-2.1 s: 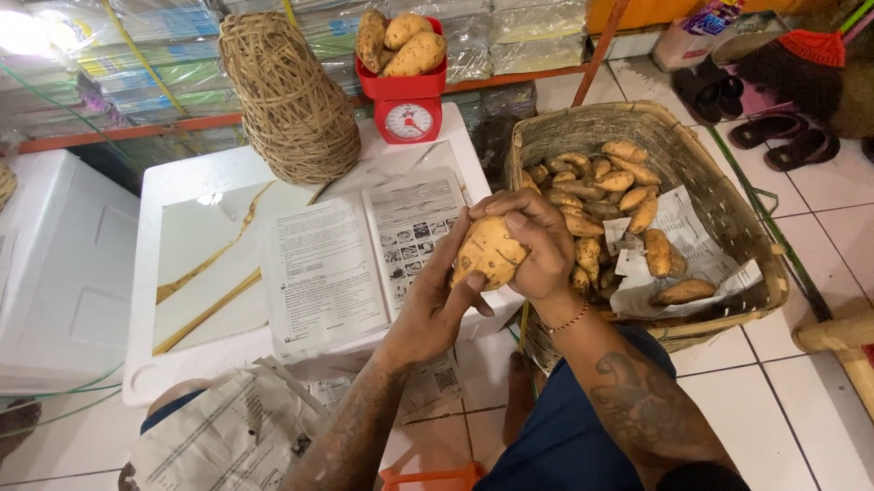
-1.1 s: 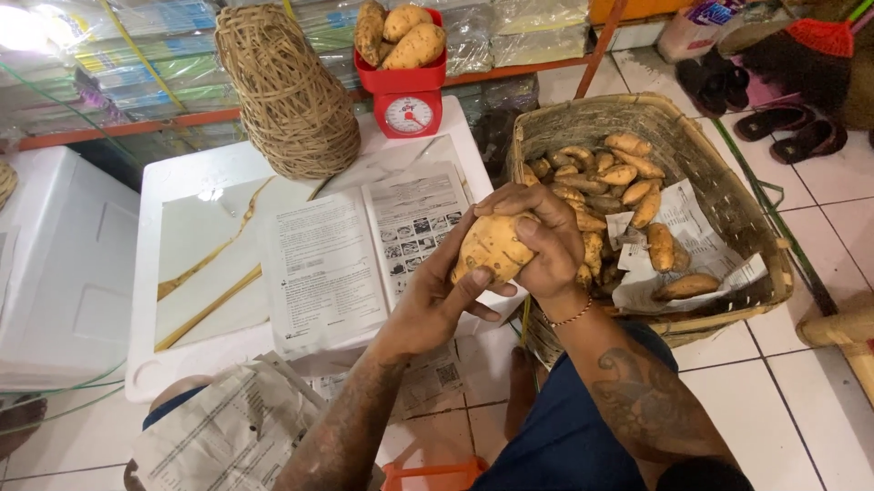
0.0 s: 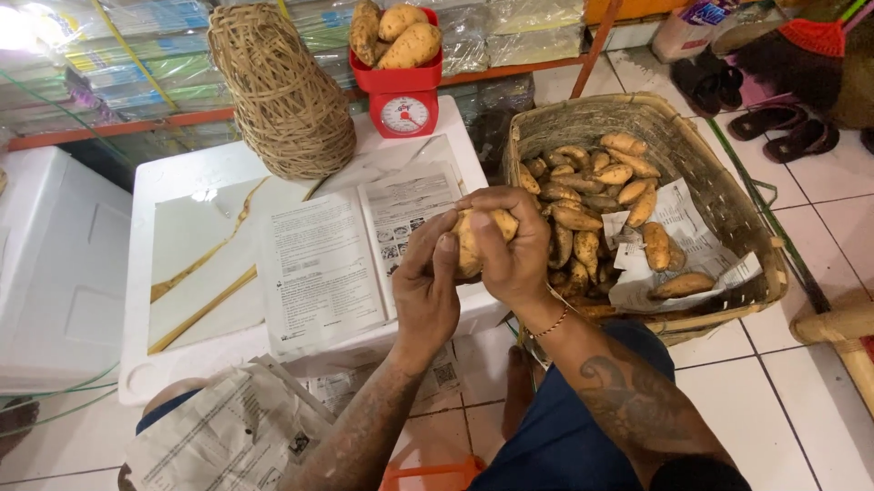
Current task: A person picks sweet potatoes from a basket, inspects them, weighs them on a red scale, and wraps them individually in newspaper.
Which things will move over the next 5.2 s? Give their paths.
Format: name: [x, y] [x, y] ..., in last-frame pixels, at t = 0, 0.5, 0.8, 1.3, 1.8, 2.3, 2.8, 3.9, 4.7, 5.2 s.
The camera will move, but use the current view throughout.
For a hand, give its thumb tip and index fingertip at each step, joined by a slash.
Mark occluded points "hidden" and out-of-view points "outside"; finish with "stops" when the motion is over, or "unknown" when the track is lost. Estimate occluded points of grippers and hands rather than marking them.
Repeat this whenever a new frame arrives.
large yellow sweet potato: [479, 240] [478, 240] [479, 233] [475, 244] [477, 253] [485, 246] [486, 239] [471, 255] [456, 259] [458, 251]
left hand: [448, 238]/[453, 209] [448, 240]/[452, 211] [440, 238]/[446, 209] [455, 244]/[450, 204] [477, 269]/[456, 205] [487, 275]/[455, 200] [482, 260]/[465, 198] [441, 239]/[454, 213] [463, 257]/[462, 234] [452, 246]/[456, 223]
right hand: [477, 213]/[474, 206] [491, 206]/[474, 207] [461, 226]/[472, 205] [495, 211]/[479, 213] [500, 204]/[477, 219] [513, 199]/[489, 209] [510, 203]/[498, 205] [497, 213]/[472, 227] [477, 232]/[456, 225] [483, 229]/[454, 206]

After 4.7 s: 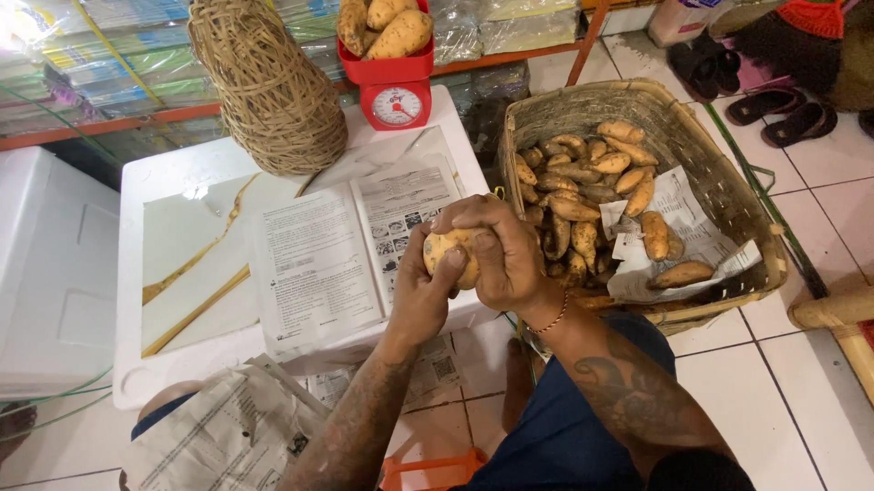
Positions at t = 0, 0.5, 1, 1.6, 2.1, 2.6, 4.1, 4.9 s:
large yellow sweet potato: [452, 255] [454, 247] [458, 238] [457, 235] [464, 230] [464, 232] [480, 233] [483, 224]
left hand: [460, 253]/[458, 229] [448, 242]/[452, 218] [432, 237]/[445, 205] [438, 243]/[438, 211] [459, 237]/[449, 206] [465, 239]/[454, 205] [450, 238]/[465, 204] [461, 247]/[465, 197]
right hand: [474, 229]/[452, 221] [480, 225]/[449, 201] [485, 204]/[454, 208] [481, 213]/[461, 204] [496, 191]/[470, 194] [499, 185]/[467, 194] [509, 181]/[482, 194] [502, 179]/[482, 173]

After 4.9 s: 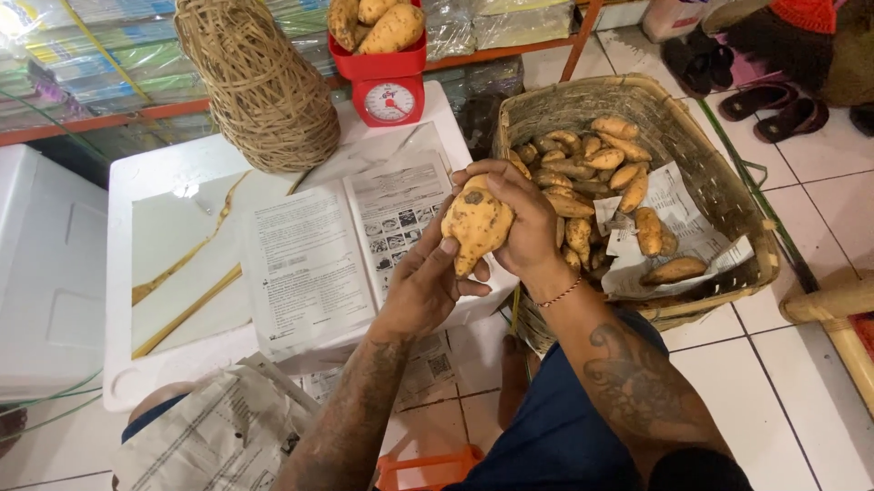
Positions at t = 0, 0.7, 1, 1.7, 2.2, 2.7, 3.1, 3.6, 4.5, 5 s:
large yellow sweet potato: [477, 222] [485, 225] [488, 213] [497, 223] [486, 228] [497, 227] [497, 225] [503, 227] [470, 224] [473, 220]
left hand: [455, 246]/[458, 196] [473, 256]/[455, 196] [474, 240]/[455, 189] [508, 257]/[473, 199] [515, 260]/[462, 206] [486, 265]/[466, 198] [476, 245]/[465, 205] [458, 236]/[465, 203] [484, 230]/[464, 190] [465, 216]/[457, 212]
right hand: [495, 177]/[475, 171] [503, 183]/[483, 175] [517, 187]/[489, 165] [512, 176]/[501, 179] [510, 186]/[499, 185] [519, 183]/[504, 181] [526, 187]/[514, 182] [531, 184]/[520, 179] [481, 179]/[476, 185] [478, 200]/[458, 183]

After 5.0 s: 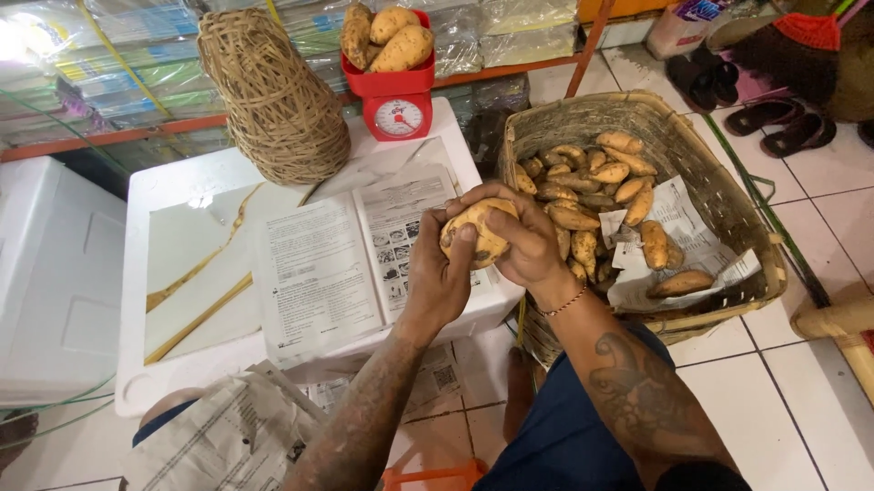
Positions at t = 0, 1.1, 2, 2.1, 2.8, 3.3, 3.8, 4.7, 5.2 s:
large yellow sweet potato: [478, 230] [474, 251] [471, 243] [475, 255] [484, 217] [489, 221] [350, 36] outside outside
left hand: [469, 226]/[463, 223] [439, 255]/[458, 225] [437, 250]/[459, 241] [441, 249]/[458, 242] [490, 244]/[460, 190] [498, 248]/[472, 192] [375, 59]/[332, 35] [400, 5]/outside [404, 23]/outside
right hand: [483, 212]/[463, 195] [442, 264]/[464, 224] [442, 268]/[459, 254] [440, 261]/[449, 239] [485, 195]/[491, 171] [522, 179]/[513, 167] [475, 209]/[476, 192] [438, 259]/[436, 242] [441, 265]/[437, 245]

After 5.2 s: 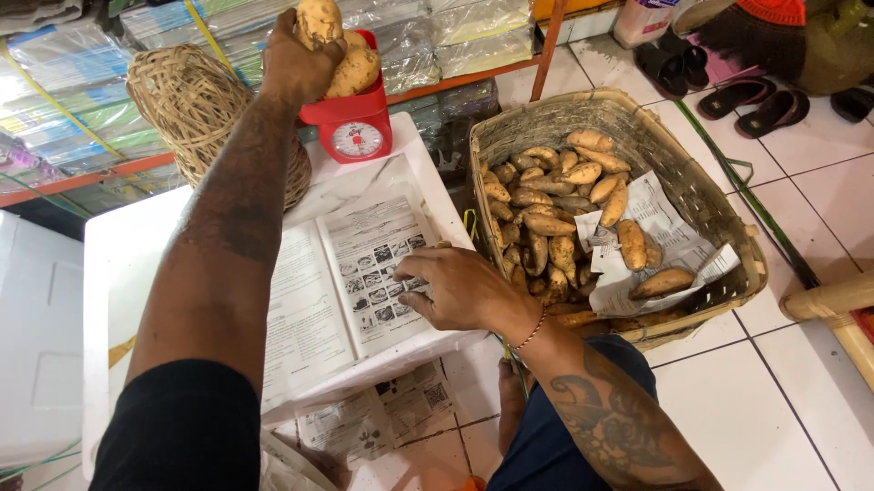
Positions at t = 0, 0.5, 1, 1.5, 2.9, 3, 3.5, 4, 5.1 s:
left hand: [345, 46]/[304, 16] [338, 51]/[286, 13] [337, 56]/[279, 25] [335, 61]/[281, 29] [337, 55]/[299, 14] [343, 55]/[307, 8] [343, 48]/[308, 10] [340, 50]/[306, 10] [344, 44]/[305, 12]

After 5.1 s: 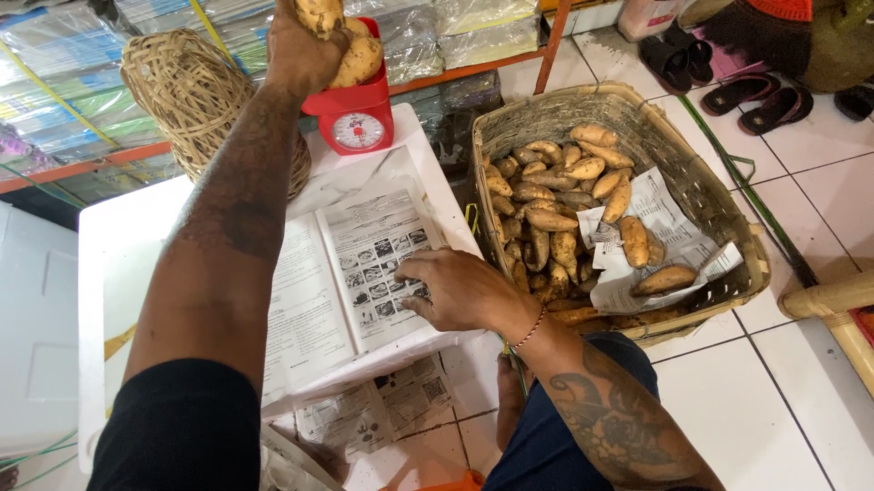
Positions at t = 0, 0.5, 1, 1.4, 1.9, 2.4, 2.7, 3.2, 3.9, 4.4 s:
small woven rattan basket: [188, 93] [188, 93] [188, 93] [188, 93] [163, 134] [147, 132] [101, 90] outside [301, 329] [232, 349]
left hand: [345, 32]/outside [346, 36]/outside [341, 49]/outside [210, 21]/[119, 7] [191, 81]/[117, 71] [186, 72]/[107, 62] [153, 34]/[73, 31] outside [232, 321]/[256, 307] [228, 343]/[226, 326]
right hand: [402, 309]/[400, 279] [402, 309]/[399, 281] [401, 310]/[402, 287] [404, 311]/[398, 286] [403, 311]/[396, 289] [403, 314]/[398, 290] [403, 313]/[396, 289] [398, 307]/[394, 281] [399, 264]/[390, 232] [375, 286]/[358, 264]

